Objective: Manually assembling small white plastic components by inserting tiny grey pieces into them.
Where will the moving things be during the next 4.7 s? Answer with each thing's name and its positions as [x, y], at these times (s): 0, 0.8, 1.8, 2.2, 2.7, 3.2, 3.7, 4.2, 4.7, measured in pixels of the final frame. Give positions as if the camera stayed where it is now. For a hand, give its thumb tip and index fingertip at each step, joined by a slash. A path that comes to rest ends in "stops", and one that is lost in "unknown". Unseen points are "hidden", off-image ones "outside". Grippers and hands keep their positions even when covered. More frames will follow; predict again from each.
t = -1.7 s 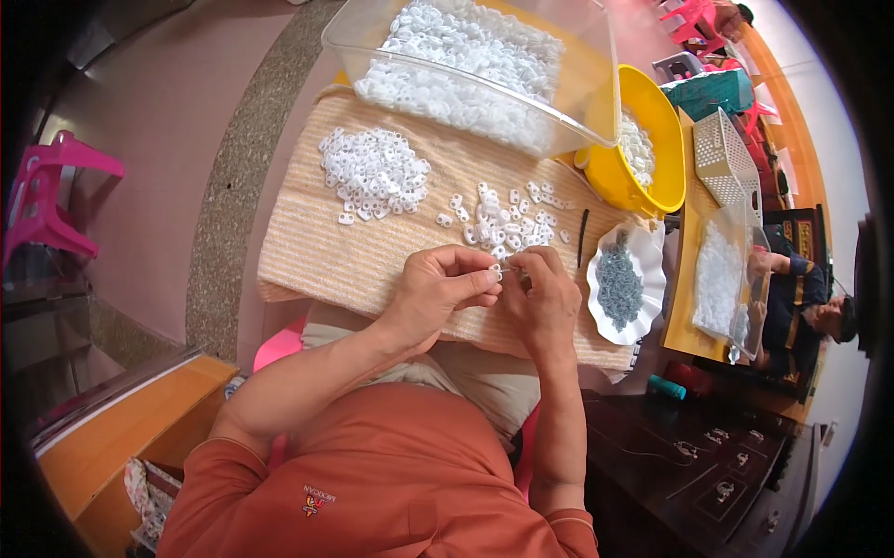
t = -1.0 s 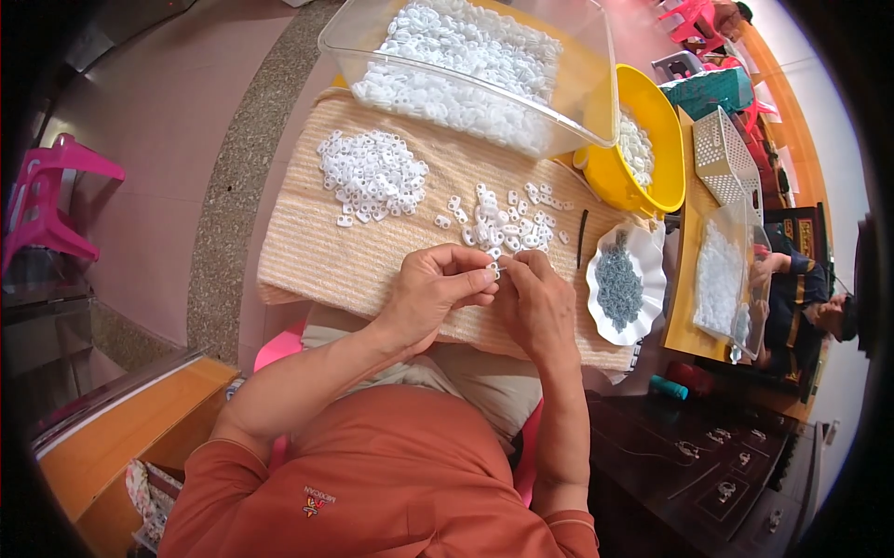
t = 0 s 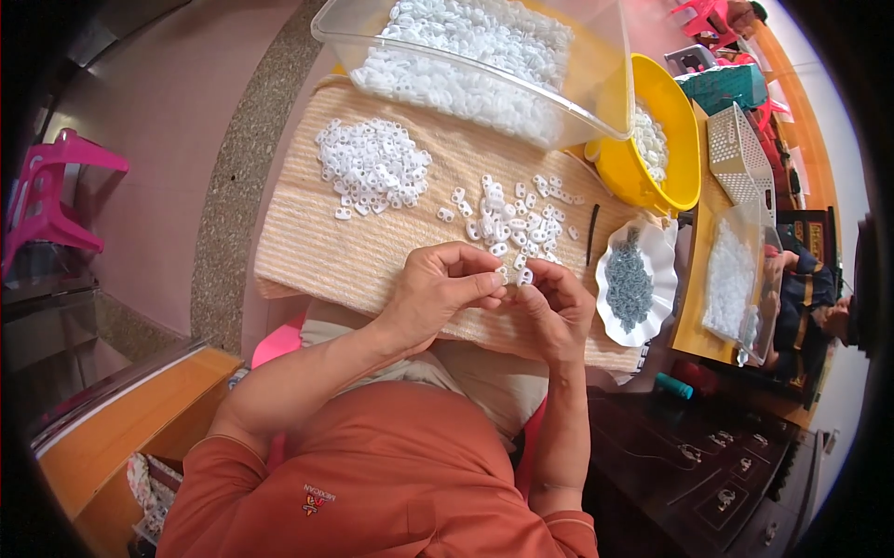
small white plastic shell: [501, 275] [503, 279] [507, 284] [508, 286] [513, 295] [513, 303] [516, 305] hidden hidden
small white two-hole plastic cover: [525, 276] [524, 280] [517, 283] [516, 287] [520, 295] [517, 303] [517, 305] hidden hidden
left hand: [496, 275]/[499, 267] [497, 280]/[501, 272] [500, 286]/[505, 276] [502, 287]/[507, 278] [504, 293]/[509, 284] [505, 301]/[501, 300] [508, 306]/[502, 302] [505, 289]/[505, 291] [498, 277]/[498, 278]
right hand: [521, 288]/[526, 263] [520, 291]/[526, 266] [513, 296]/[516, 274] [514, 299]/[519, 273] [514, 304]/[518, 280] [509, 315]/[513, 284] [508, 317]/[511, 299] [628, 249]/[636, 236] [659, 207]/[666, 196]

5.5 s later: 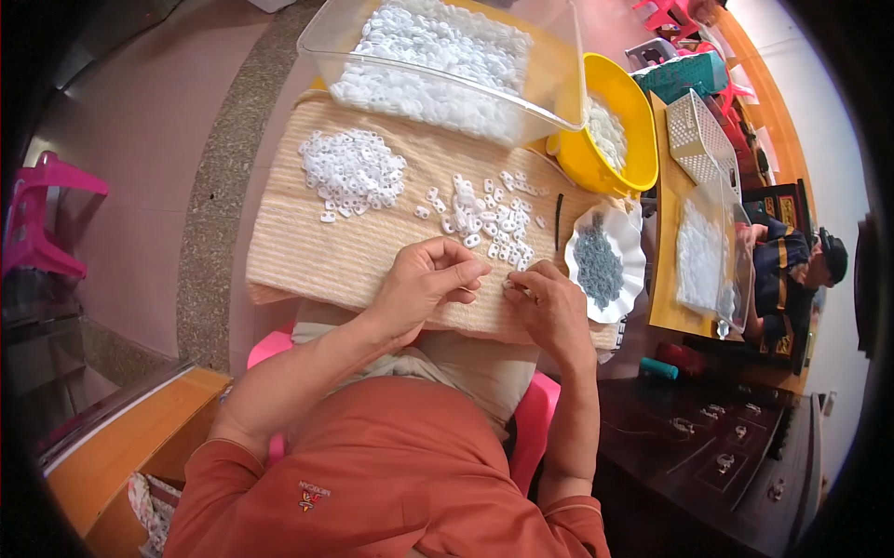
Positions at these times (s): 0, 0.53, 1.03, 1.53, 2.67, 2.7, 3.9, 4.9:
left hand: [477, 265]/[476, 264] [493, 291]/[495, 287] [485, 290]/[490, 283] [486, 296]/[491, 285] [483, 293]/[487, 283] [483, 293]/[487, 283] [485, 294]/[487, 283] [488, 296]/[496, 288]
right hand: [516, 292]/[518, 282] [497, 294]/[497, 287] [512, 305]/[517, 287] [578, 273]/[587, 264] [561, 260]/[575, 261] [562, 259]/[575, 261] [564, 265]/[571, 267] [499, 295]/[503, 298]

